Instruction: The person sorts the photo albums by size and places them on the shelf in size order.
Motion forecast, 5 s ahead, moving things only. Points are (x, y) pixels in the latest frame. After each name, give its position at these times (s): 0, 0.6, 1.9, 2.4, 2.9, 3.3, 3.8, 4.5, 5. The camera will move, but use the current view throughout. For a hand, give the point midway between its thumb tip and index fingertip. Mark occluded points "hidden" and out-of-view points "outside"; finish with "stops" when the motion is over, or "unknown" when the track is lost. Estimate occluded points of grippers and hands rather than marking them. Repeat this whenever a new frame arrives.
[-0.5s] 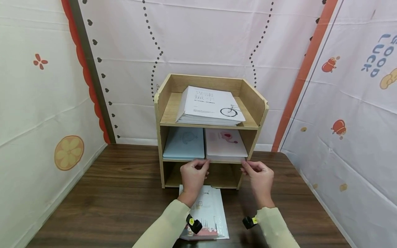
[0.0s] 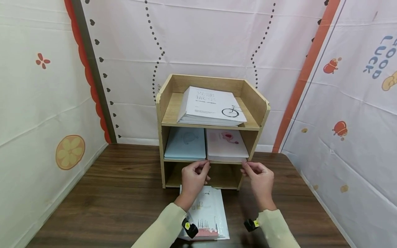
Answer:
left hand: (208, 164) (202, 171) (187, 199) (178, 203) (179, 209) (182, 212) (188, 214) (187, 210) (186, 210)
right hand: (242, 163) (237, 168) (229, 195) (232, 203) (235, 207) (233, 208) stops

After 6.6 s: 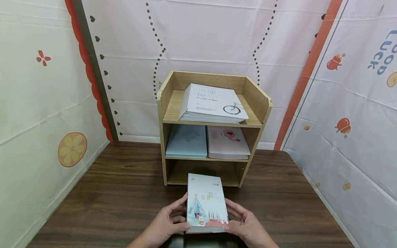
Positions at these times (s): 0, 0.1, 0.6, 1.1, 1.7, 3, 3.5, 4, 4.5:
stack of small albums with tent-illustrated cover: (207, 201) (207, 200) (207, 200) (206, 199) (206, 197) (206, 194) (206, 192) stops
left hand: (187, 209) (187, 210) (186, 211) (187, 209) (187, 207) (189, 203) (189, 202) stops
right hand: (223, 214) (223, 214) (223, 212) (223, 211) (221, 210) (220, 208) (220, 207) stops

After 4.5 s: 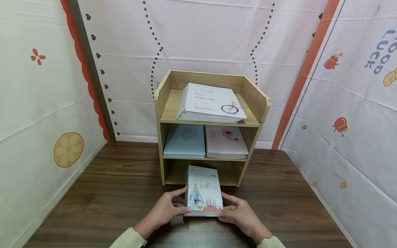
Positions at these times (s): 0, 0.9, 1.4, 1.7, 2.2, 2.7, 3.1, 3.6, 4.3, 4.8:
stack of small albums with tent-illustrated cover: (204, 189) (204, 185) (203, 184) (204, 182) (203, 180) (203, 179) (203, 179) (203, 177) stops
left hand: (188, 199) (188, 195) (187, 194) (187, 193) (187, 191) (187, 190) (187, 189) (187, 187) (187, 184) (186, 183)
right hand: (217, 204) (217, 201) (216, 199) (216, 198) (216, 196) (216, 194) (216, 193) (216, 192) (216, 190) (215, 188)

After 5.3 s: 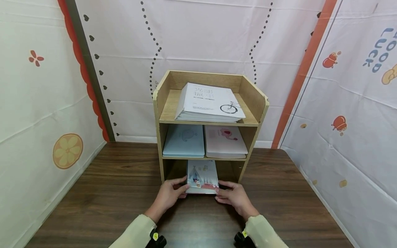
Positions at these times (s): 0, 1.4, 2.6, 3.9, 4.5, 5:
left hand: (186, 182) (186, 178) (185, 177) (182, 173) (178, 174) (176, 175)
right hand: (215, 187) (215, 183) (214, 180) (213, 179) (215, 180) (217, 180)

